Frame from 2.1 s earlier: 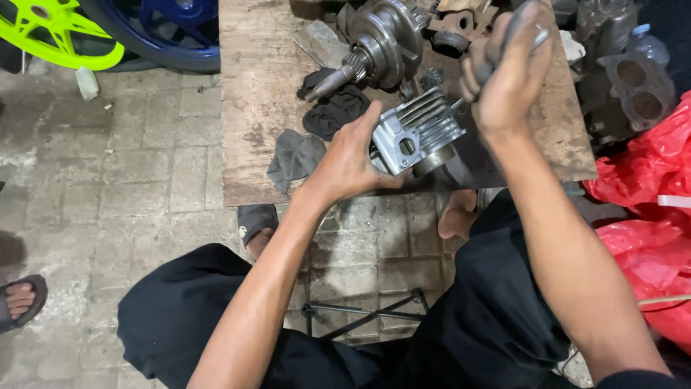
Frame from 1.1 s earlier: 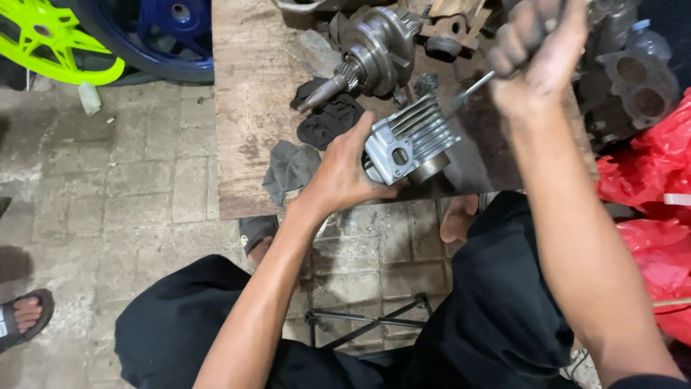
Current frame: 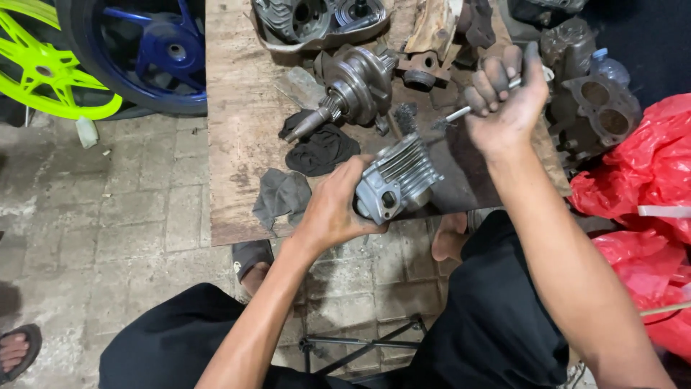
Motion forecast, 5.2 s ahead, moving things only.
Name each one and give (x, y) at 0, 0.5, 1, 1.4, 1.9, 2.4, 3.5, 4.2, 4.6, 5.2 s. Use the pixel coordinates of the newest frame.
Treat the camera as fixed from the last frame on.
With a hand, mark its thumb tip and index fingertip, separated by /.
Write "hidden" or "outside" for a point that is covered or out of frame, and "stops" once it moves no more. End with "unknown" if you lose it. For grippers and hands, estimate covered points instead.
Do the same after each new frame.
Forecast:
finned metal engine cylinder block: (397, 180) (395, 181) (397, 183) (387, 185) (380, 186) (363, 173) (321, 191) (341, 168) (345, 166) (337, 157)
thin white-handled brush: (475, 105) (497, 114) (484, 115) (478, 114) (468, 119) (494, 118) (468, 121) stops
left hand: (381, 227)/(375, 163) (380, 228)/(372, 164) (381, 233)/(374, 165) (384, 229)/(362, 186) (381, 227)/(359, 186) (366, 211)/(339, 173) (277, 196)/(311, 181) (305, 186)/(340, 172) (312, 186)/(345, 171) (301, 181)/(341, 166)
right hand: (533, 46)/(518, 83) (569, 61)/(533, 95) (547, 61)/(517, 96) (549, 62)/(513, 94) (539, 64)/(502, 88) (567, 64)/(533, 85) (537, 67)/(506, 88) (535, 67)/(505, 86) stops

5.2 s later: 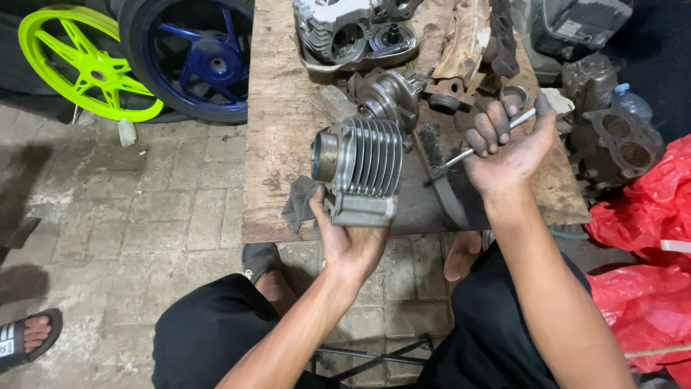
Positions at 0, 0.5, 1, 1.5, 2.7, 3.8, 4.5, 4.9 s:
finned metal engine cylinder block: (358, 169) (351, 164) (349, 166) (362, 178) (323, 162) (303, 165) (323, 165) (321, 167)
thin white-handled brush: (485, 143) (486, 143) (484, 145) (458, 152) (485, 149) (433, 144) (388, 207) (392, 197)
black rag: (345, 161) (345, 161) (345, 161) (345, 161) hidden (384, 154) (367, 186) (366, 184)
left hand: (323, 189)/(362, 177) (310, 168)/(343, 167) (314, 175)/(333, 167) (334, 182)/(349, 177) (281, 168)/(308, 160) (262, 170)/(279, 163) (295, 173)/(305, 165) (292, 178)/(302, 169)
right hand: (549, 95)/(522, 112) (549, 96)/(522, 117) (546, 97)/(519, 115) (518, 104)/(490, 125) (492, 96)/(487, 108) (408, 141)/(409, 134) (367, 185)/(356, 177) (372, 182)/(357, 169)

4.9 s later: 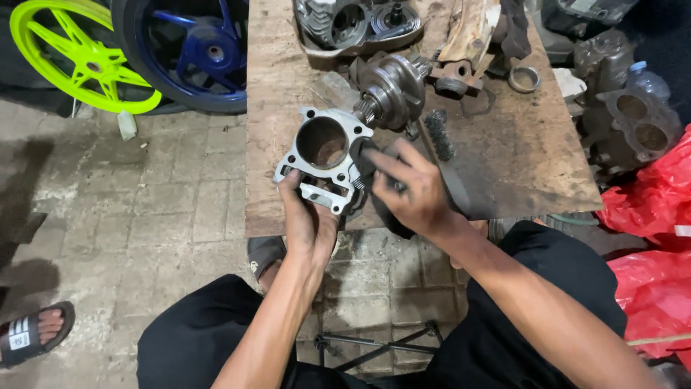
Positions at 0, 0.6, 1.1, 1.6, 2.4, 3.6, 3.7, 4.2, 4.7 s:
finned metal engine cylinder block: (324, 157) (330, 158) (342, 161) (341, 169) (341, 166) (244, 140) (253, 140) (266, 147) (278, 148)
thin white-handled brush: (398, 186) (402, 187) (427, 184) (441, 133) (462, 140) (429, 145) (422, 153) (471, 115) (445, 128)
black rag: (373, 173) (387, 175) (412, 190) (423, 169) (420, 173) (404, 160) (398, 158) (416, 166) (400, 181)
left hand: (295, 169)/(305, 159) (297, 169)/(312, 159) (305, 170)/(321, 166) (291, 173)/(318, 162) (296, 169)/(323, 162) (186, 144)/(229, 136) (191, 147)/(236, 137) (205, 154)/(243, 142) (224, 153)/(259, 144)
right hand: (377, 171)/(362, 158) (385, 166)/(373, 154) (402, 176)/(394, 159) (416, 125)/(413, 110) (511, 87)/(432, 111) (411, 168)/(416, 135) (419, 173)/(416, 149) (443, 104)/(431, 99) (407, 146)/(404, 124)

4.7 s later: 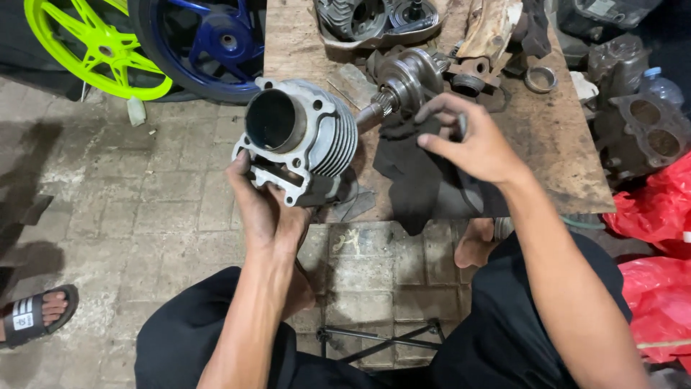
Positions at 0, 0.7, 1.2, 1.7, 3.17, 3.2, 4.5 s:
finned metal engine cylinder block: (295, 138) (277, 134) (292, 141) (317, 143) (392, 167) (392, 167) (389, 222)
thin white-handled brush: (462, 124) (452, 129) (447, 158) (444, 165) (496, 166) (496, 166) (496, 199)
black rag: (416, 176) (407, 186) (396, 189) (431, 154) stops
left hand: (242, 141)/(275, 133) (216, 139)/(253, 127) (233, 139)/(271, 138) (265, 132)/(297, 141) (344, 159)/(369, 157) (341, 159)/(369, 156) (320, 192)/(350, 195)
right hand: (423, 141)/(420, 118) (438, 138)/(419, 117) (437, 179)/(441, 159) (431, 175)/(432, 146) (461, 171)/(443, 145) (461, 169)/(443, 144) (456, 216)/(433, 172)

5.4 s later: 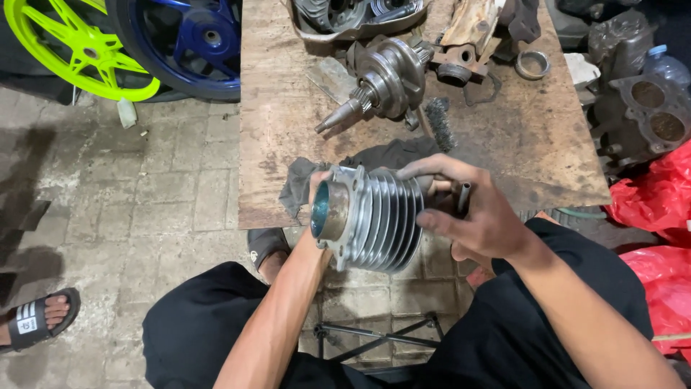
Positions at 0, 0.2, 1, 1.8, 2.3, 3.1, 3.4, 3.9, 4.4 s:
finned metal engine cylinder block: (369, 219) (367, 209) (377, 227) (378, 217) (386, 186) (377, 186) (381, 186) (384, 187) (389, 188)
thin white-handled brush: (463, 198) (463, 190) (470, 207) (478, 193) (470, 156) (477, 130) (494, 142) (470, 125) (464, 149)
left hand: (316, 165)/(335, 176) (318, 163)/(332, 177) (319, 168)/(352, 175) (324, 205)/(362, 147) (379, 236)/(365, 163) (381, 225)/(353, 173) (385, 231)/(357, 177) (379, 231)/(353, 178) (389, 238)/(362, 188)
right hand: (418, 219)/(402, 178) (417, 201)/(404, 160) (430, 231)/(410, 172) (445, 203)/(427, 151) (414, 155)/(412, 128) (518, 92)/(442, 116) (469, 107)/(455, 144) (449, 131)/(434, 135) (433, 143)/(425, 160)

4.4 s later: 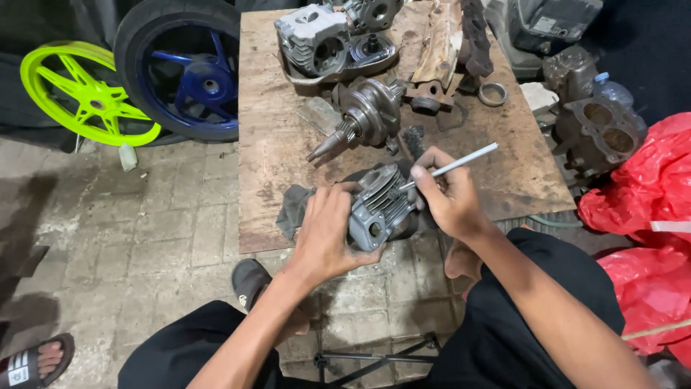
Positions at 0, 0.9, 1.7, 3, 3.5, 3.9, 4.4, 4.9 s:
thin white-handled brush: (443, 170) (454, 175) (444, 202) (430, 165) (435, 150) (426, 139) (418, 150) (405, 148)
left hand: (382, 253)/(356, 209) (379, 249)/(351, 209) (384, 249)/(357, 209) (386, 248)/(357, 208) (374, 236)/(349, 199) stops
right hand: (415, 166)/(410, 180) (432, 156)/(431, 159) (422, 193)/(412, 205) (429, 138)/(414, 171) (436, 117)/(423, 114) (447, 95)/(435, 114) (458, 99)/(448, 126) (437, 93)/(417, 127)

